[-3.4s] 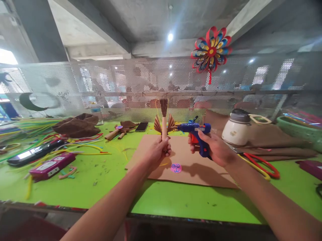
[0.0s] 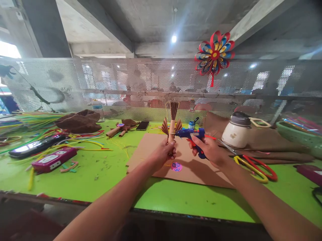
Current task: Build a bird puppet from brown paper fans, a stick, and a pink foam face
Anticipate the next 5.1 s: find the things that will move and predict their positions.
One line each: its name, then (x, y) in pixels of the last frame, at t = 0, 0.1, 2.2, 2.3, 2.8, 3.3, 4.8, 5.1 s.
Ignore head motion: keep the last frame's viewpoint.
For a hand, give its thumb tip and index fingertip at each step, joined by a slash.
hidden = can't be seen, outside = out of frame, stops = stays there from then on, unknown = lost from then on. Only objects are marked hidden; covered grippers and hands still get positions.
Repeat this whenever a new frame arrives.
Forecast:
brown paper bird puppet with pleated fans: hidden hidden hidden (173, 127) (174, 128) (173, 128) hidden (164, 125)
blue hot glue gun: (194, 137) (194, 136) (196, 137) (196, 137) (195, 137) (193, 138) (209, 127) (193, 135)
right hand: (192, 137)/(190, 144) (192, 136)/(190, 144) (194, 137)/(192, 143) (194, 137)/(192, 143) (194, 137)/(191, 143) (193, 139)/(191, 145) (205, 130)/(204, 138) (195, 139)/(195, 137)

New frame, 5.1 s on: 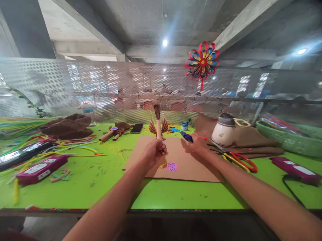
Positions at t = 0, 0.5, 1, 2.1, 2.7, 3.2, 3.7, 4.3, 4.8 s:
brown paper bird puppet with pleated fans: (159, 128) (157, 129) (158, 129) (157, 128) (165, 127) (168, 129) (170, 129) stops
blue hot glue gun: (187, 137) (184, 144) (179, 142) stops
pink foam face: (172, 167) (172, 167) (173, 168) (178, 141) (168, 136) (179, 128) (168, 138) stops
left hand: (164, 141)/(165, 140) (164, 140)/(164, 141) (165, 141)/(164, 142) (164, 141)/(161, 143) (169, 148)/(167, 147) (168, 149)/(171, 145) (170, 147)/(171, 146) (171, 142)/(174, 147) (171, 141)/(173, 148)
right hand: (189, 141)/(188, 139) (186, 141)/(186, 140) (177, 171)/(177, 168) (181, 142)/(182, 142) (172, 136)/(171, 137) (182, 131)/(183, 130) (172, 137)/(173, 138) stops

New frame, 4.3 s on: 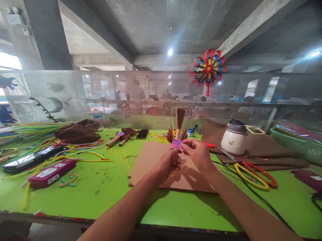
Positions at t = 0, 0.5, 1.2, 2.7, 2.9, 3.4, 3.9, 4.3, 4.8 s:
brown paper bird puppet with pleated fans: (178, 135) (178, 135) (178, 135) (179, 135) (179, 135) (178, 135) (175, 133) (168, 134) (169, 134)
pink foam face: (177, 144) (177, 144) (177, 144) (177, 144) (177, 144) (176, 144) (175, 142) (171, 140) (168, 140)
left hand: (178, 149)/(181, 154) (179, 148)/(180, 155) (179, 148)/(180, 155) (178, 147)/(179, 155) (178, 147)/(179, 155) (177, 147)/(180, 155) (176, 147)/(178, 151) (175, 148)/(172, 151) (174, 149)/(172, 152)
right hand: (181, 144)/(181, 144) (180, 143)/(182, 145) (181, 143)/(185, 145) (179, 146)/(183, 150) (179, 146)/(183, 150) (179, 146)/(183, 150) (192, 139)/(193, 144) (197, 153)/(193, 150) (197, 155)/(192, 150)

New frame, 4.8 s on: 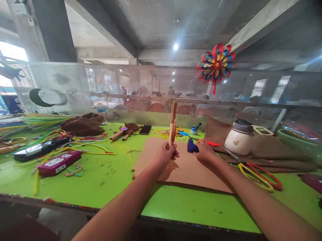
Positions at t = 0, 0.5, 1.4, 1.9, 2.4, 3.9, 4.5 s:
brown paper bird puppet with pleated fans: (173, 131) (167, 131) (169, 131) (168, 132) (168, 132) (169, 132) (180, 133)
blue hot glue gun: (192, 147) (204, 132) (190, 142) (189, 143) (188, 143) (194, 141) (193, 152)
left hand: (178, 145)/(175, 148) (174, 143)/(171, 147) (176, 143)/(173, 148) (176, 143)/(173, 148) (174, 144)/(172, 148) (176, 145)/(173, 148) (184, 151)/(179, 153)
right hand: (199, 153)/(195, 147) (202, 140)/(201, 137) (187, 148)/(186, 153) (186, 148)/(189, 156) (185, 148)/(189, 157) (193, 145)/(195, 144) (194, 138)/(191, 136)

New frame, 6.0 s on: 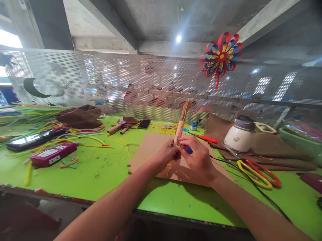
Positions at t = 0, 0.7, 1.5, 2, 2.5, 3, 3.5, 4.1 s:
brown paper bird puppet with pleated fans: (181, 128) (177, 124) (174, 123) (173, 121) (172, 119) stops
pink foam face: (181, 135) (179, 131) (174, 132) (174, 129) (174, 127) stops
right hand: (182, 146)/(180, 146) (179, 150)/(175, 141) (175, 154)/(168, 143) (183, 147)/(178, 141) (182, 145)/(180, 142) stops

